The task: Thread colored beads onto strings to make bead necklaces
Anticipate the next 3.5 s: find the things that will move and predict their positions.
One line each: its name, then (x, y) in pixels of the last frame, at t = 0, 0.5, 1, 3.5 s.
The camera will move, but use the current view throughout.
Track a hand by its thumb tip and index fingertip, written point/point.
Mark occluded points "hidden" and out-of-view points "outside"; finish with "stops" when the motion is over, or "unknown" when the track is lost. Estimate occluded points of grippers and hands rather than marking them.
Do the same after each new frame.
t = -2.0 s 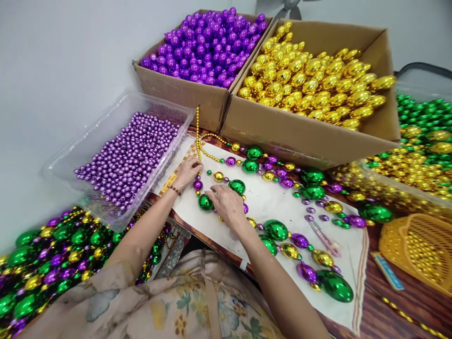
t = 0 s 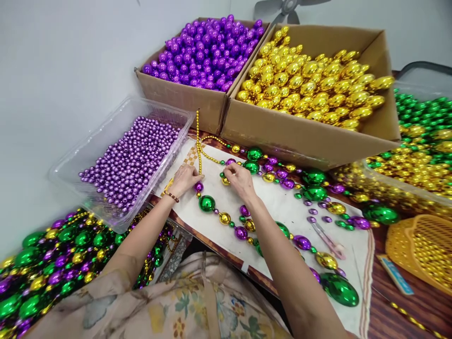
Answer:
green, purple and gold bead necklace: (261, 237) (259, 241) (261, 242) (271, 245)
left hand: (200, 176)/(196, 178) (191, 184)/(194, 181) (222, 173)/(223, 175) (206, 121)/(210, 120)
right hand: (227, 171)/(223, 173) (228, 170)/(226, 172) (227, 175)/(227, 178) (273, 192)/(271, 197)

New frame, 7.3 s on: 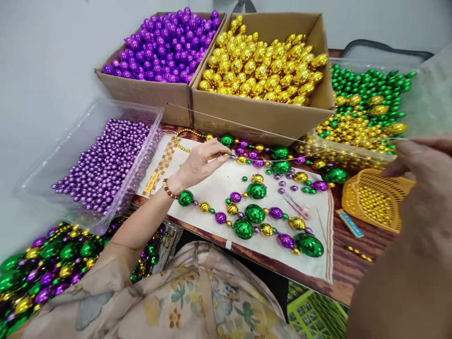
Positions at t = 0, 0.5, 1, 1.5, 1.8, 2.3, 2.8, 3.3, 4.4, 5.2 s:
thin white thread: (304, 149) (308, 151) (290, 156) (269, 164) (282, 172) (280, 178) (267, 176) (247, 178) (244, 179) (263, 188)
left hand: (228, 157)/(231, 157) (223, 173)/(228, 175) (218, 181)/(224, 184) (266, 175)/(267, 174) (284, 178)/(276, 186) (252, 194)/(248, 200) (246, 178)/(244, 178) (247, 178)/(245, 179) (244, 179)/(242, 180) (261, 189)/(258, 195)

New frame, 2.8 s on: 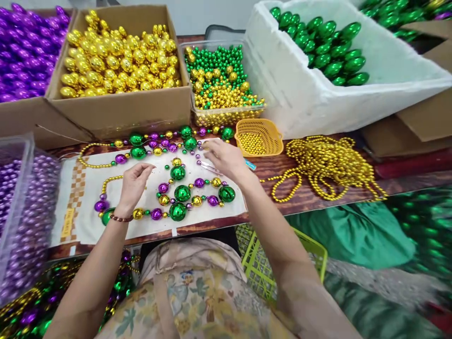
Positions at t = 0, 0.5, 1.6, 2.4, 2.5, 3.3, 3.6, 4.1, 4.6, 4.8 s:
thin white thread: (169, 158) (153, 168) (154, 170) (168, 170) (164, 171) (168, 141) (160, 137) (176, 134) (162, 123) (146, 116)
left hand: (152, 168)/(154, 169) (152, 169)/(154, 169) (152, 170)/(154, 172) (164, 172)/(167, 178) (162, 174)/(165, 180) (156, 183)/(160, 186) (138, 180)/(144, 182) (123, 180)/(130, 183) (121, 193)/(125, 197) (117, 197)/(123, 200)
right hand: (209, 150)/(204, 148) (242, 178)/(241, 181) (230, 168)/(229, 169) (177, 173)/(170, 165) (171, 173)/(167, 172) (173, 124)/(176, 124) (174, 121)/(176, 120) (199, 117)/(199, 116) (172, 93)/(174, 96) (143, 86)/(149, 89)

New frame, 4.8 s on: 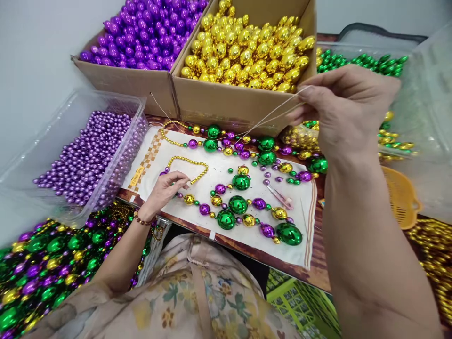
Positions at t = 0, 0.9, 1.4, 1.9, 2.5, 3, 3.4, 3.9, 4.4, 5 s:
thin white thread: (268, 119) (251, 111) (233, 110) (220, 110) (204, 150) (199, 155) (205, 155) (226, 155) (256, 172) (239, 164)
left hand: (188, 180)/(189, 184) (189, 173)/(190, 178) (198, 172)/(199, 173) (199, 162)/(198, 165) (188, 154)/(189, 155) (192, 158)/(191, 159) (198, 157)/(196, 159) (228, 157)/(224, 160) (234, 166)/(232, 168) (238, 165)/(235, 167)
right hand: (293, 86)/(297, 91) (288, 65)/(286, 61) (250, 83)/(243, 85) (232, 86)/(227, 87) (223, 150)/(220, 154) (210, 156)/(206, 158) (214, 157)/(211, 158) (229, 154)/(228, 157) (292, 186)/(286, 188) (314, 227)/(311, 231)

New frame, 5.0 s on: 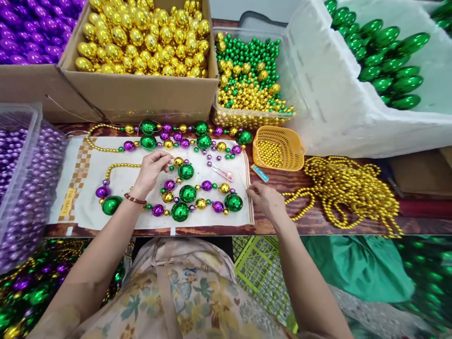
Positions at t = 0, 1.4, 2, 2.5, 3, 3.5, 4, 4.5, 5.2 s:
pink thread snips: (222, 173) (213, 154) (173, 160) (172, 158) (181, 152) (192, 145) (186, 146) (178, 146) (189, 158)
thin white thread: (174, 155) (165, 159) (162, 159) (162, 158) (167, 147) (186, 148) (172, 160) (170, 162) (166, 159)
left hand: (173, 157)/(172, 159) (165, 161)/(165, 163) (160, 161)/(163, 163) (161, 162)/(164, 165) (166, 153)/(168, 156) (186, 153)/(191, 155) (171, 166)/(175, 170) (171, 173)/(176, 174) (165, 163)/(168, 165)
right hand: (250, 189)/(250, 193) (217, 161)/(215, 162) (167, 158)/(182, 165) (165, 158)/(173, 165) unknown

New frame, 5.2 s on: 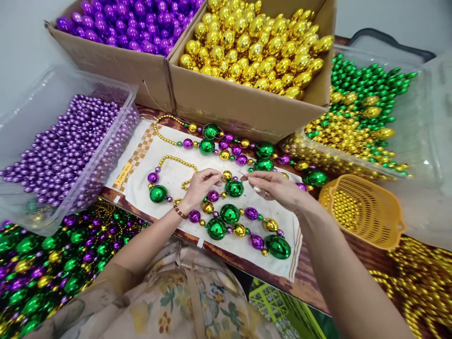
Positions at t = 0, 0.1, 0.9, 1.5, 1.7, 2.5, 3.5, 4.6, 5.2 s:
pink thread snips: (253, 183) (248, 185) (253, 178) (282, 202) (286, 208) stops
thin white thread: (225, 171) (227, 171) (233, 165) (231, 170) (231, 169) (219, 164) (225, 160) (217, 163) (219, 166)
left hand: (223, 176)/(223, 178) (225, 175)/(225, 177) (227, 178)/(227, 180) (230, 170)/(228, 173) (231, 173)/(228, 175) (201, 171)/(202, 175) (229, 165)/(228, 165) (220, 157)/(218, 157) (225, 162)/(221, 164)
right hand: (245, 177)/(242, 182) (243, 180)/(240, 186) (245, 174)/(241, 176) (261, 187)/(259, 192) (232, 165)/(232, 176) (234, 157)/(235, 161) (227, 155)/(225, 161) (215, 173)/(213, 177) (219, 173)/(217, 176)

